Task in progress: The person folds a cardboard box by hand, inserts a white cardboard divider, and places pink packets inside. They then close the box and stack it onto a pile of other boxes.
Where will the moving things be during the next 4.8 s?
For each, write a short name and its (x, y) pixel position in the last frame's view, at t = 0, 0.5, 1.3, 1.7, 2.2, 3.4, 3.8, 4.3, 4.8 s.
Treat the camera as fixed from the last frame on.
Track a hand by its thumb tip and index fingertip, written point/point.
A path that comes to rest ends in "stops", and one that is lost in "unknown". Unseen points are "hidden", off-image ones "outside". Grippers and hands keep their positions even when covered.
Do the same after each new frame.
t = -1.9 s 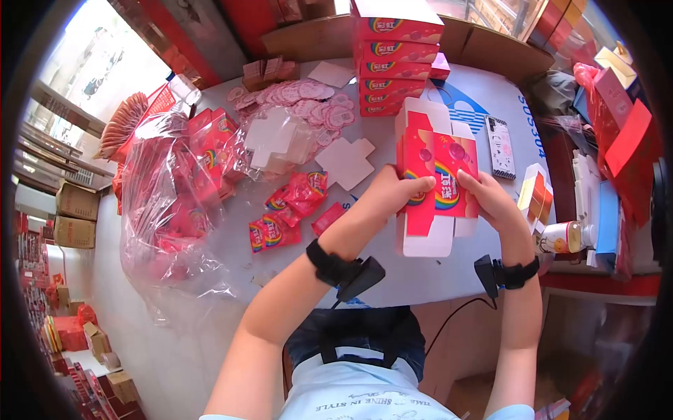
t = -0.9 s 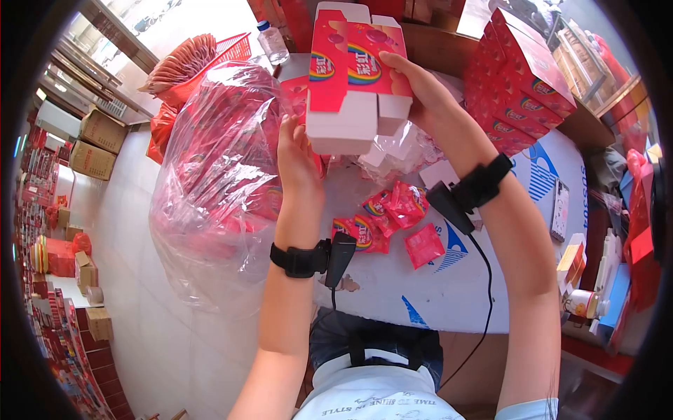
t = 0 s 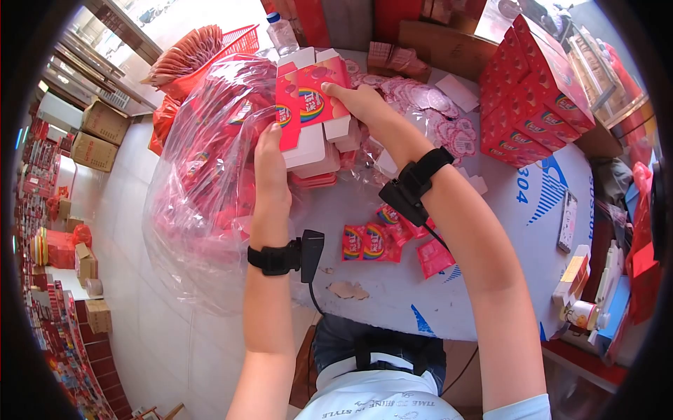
thick stack of flat pink boxes: (313, 108) (300, 102) stops
thin stack of flat pink boxes: hidden (313, 104) (311, 89) (394, 115) (511, 266) (517, 271) (510, 282) stops
pink Skittles box: hidden hidden hidden hidden hidden hidden (518, 260) (527, 296) (461, 343)
left hand: (269, 123)/(283, 120) (295, 129)/(297, 120) (296, 124)/(279, 102) (363, 164)/(337, 112) (496, 296)/(483, 261) (509, 306)/(504, 269) (517, 311)/(518, 274) (512, 316)/(516, 292) (461, 362)/(473, 334)
right hand: (323, 87)/(336, 101) (332, 92)/(342, 97) (335, 84)/(340, 76) (431, 103)/(425, 85) (520, 261)/(522, 245) (528, 271)/(524, 256) (516, 272)/(521, 256) (535, 304)/(538, 288) (463, 351)/(507, 325)

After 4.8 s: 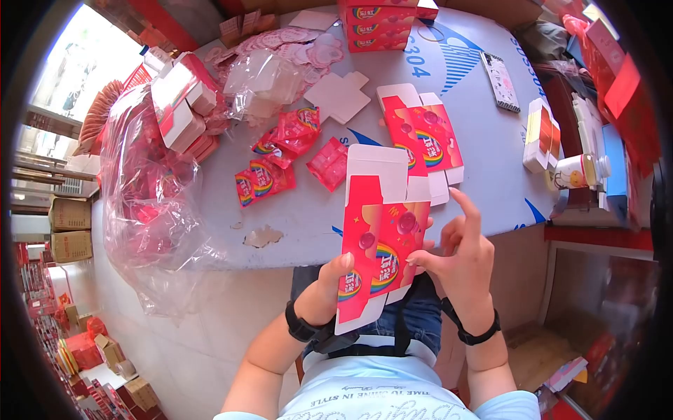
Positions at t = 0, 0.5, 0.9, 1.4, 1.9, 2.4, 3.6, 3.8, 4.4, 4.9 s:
pink Skittles box: (384, 241) (385, 275) (389, 303) (383, 311) (357, 250) (359, 237) (412, 243) (410, 240) (369, 246) (362, 247)
left hand: (350, 255)/(402, 227) (369, 299)/(407, 258) (371, 338)/(417, 266) (372, 342)/(410, 263) (380, 292)/(321, 199) (362, 251)/(348, 227) (388, 277)/(394, 269) (387, 275)/(393, 266) (340, 233)/(347, 222) (408, 303)/(362, 222)
right hand: (407, 256)/(451, 200) (398, 279)/(414, 244) (413, 322)/(404, 292) (411, 339)/(402, 308) (371, 327)/(387, 229) (387, 273)/(385, 254) (439, 229)/(435, 215) (422, 246)/(421, 226) (384, 282)/(385, 266) (371, 305)/(390, 237)

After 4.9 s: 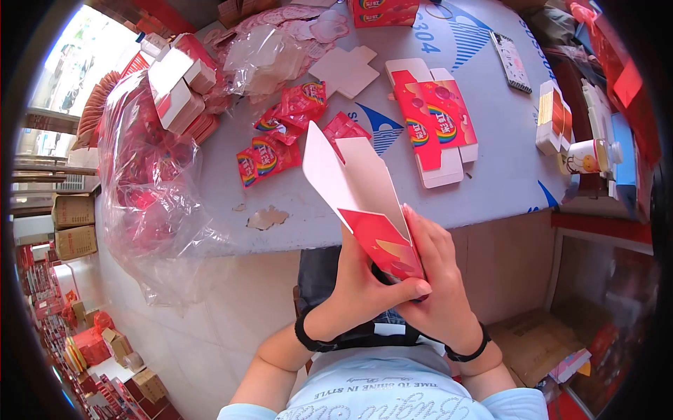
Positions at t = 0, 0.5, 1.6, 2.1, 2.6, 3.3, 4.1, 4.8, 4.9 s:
pink Skittles box: (376, 226) (410, 259) (410, 274) (409, 279) (408, 277) (408, 275) (404, 272) (404, 277) (404, 278)
left hand: (428, 287)/(376, 198) (354, 280)/(416, 229) (392, 256)/(399, 232) (389, 260)/(392, 225) (390, 255)/(398, 231) (400, 264)/(403, 235) (403, 248)/(400, 230) (405, 257)/(401, 230) (406, 257)/(402, 230)
right hand: (386, 290)/(408, 214) (447, 266)/(449, 180) (442, 255)/(432, 227) (429, 255)/(429, 230) (430, 253)/(431, 230) (432, 253)/(430, 233) (415, 252)/(419, 233) (421, 250)/(421, 233) (423, 247)/(421, 233)

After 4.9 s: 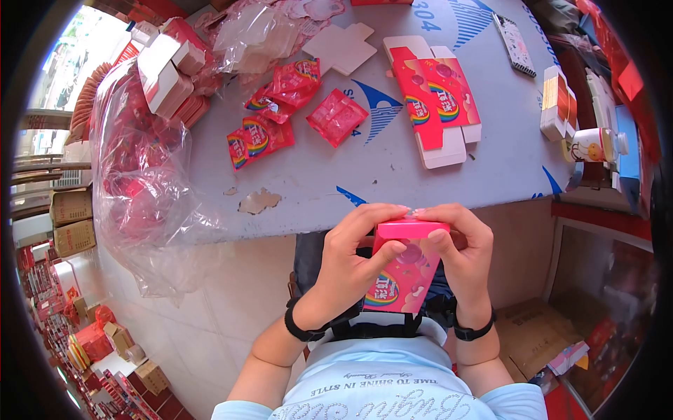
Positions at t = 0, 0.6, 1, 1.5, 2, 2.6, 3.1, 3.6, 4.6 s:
left hand: (407, 242)/(402, 212) (394, 237)/(395, 228) (396, 233)/(398, 210) (395, 239)/(406, 210) (388, 251)/(399, 204) (402, 254)/(368, 213) (404, 262)/(396, 206) (405, 260)/(404, 213) (409, 258)/(407, 210)
right hand: (425, 231)/(423, 216) (421, 236)/(420, 227) (418, 226)/(418, 222) (414, 231)/(413, 211) (421, 246)/(418, 220) (432, 249)/(427, 228) (434, 242)/(422, 227) (436, 238)/(426, 224) (420, 234)/(421, 219)

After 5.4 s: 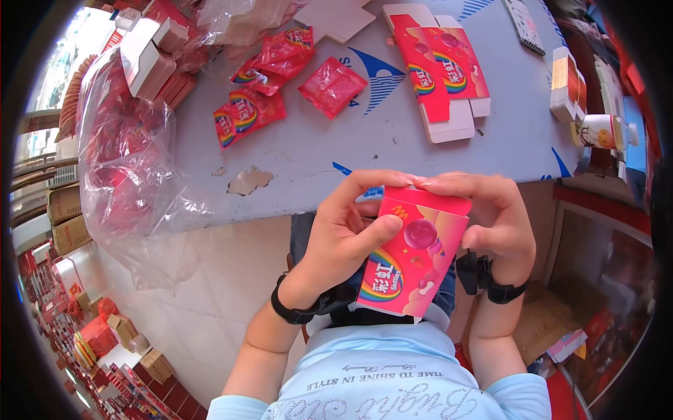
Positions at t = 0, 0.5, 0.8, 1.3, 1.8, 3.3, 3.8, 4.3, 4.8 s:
pink Skittles box: (412, 252) (412, 248) (411, 246) (410, 244) (384, 202) (298, 154) stops
white cardboard divider: (335, 16) (335, 16) (335, 16) (335, 16) (335, 16) outside (325, 137) (383, 215) (395, 194)
right hand: (459, 243)/(429, 196) (455, 220)/(436, 197) (452, 217)/(432, 198) (443, 224)/(424, 198) (435, 206)/(448, 130) (374, 13)/outside (389, 228)/(402, 110) (408, 258)/(384, 174) (416, 223)/(418, 193)

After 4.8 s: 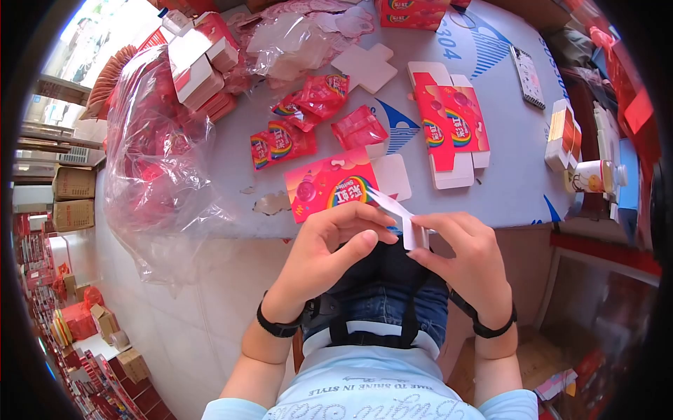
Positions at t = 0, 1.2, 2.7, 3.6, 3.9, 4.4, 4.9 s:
white cardboard divider: (407, 223) (414, 232) (419, 230) (415, 233) (410, 232) (396, 215) (394, 214)
left hand: (381, 240)/(390, 227) (399, 240)/(409, 223) (385, 249)/(411, 224) (408, 252)/(423, 238) (412, 252)/(417, 217) (367, 211)/(390, 206) (362, 206)/(385, 200)
right hand: (418, 250)/(423, 226) (415, 230)/(402, 226) (420, 236)/(430, 204) (430, 236)/(425, 212) (419, 240)/(420, 216) (446, 219)/(448, 195) (398, 274)/(396, 237)

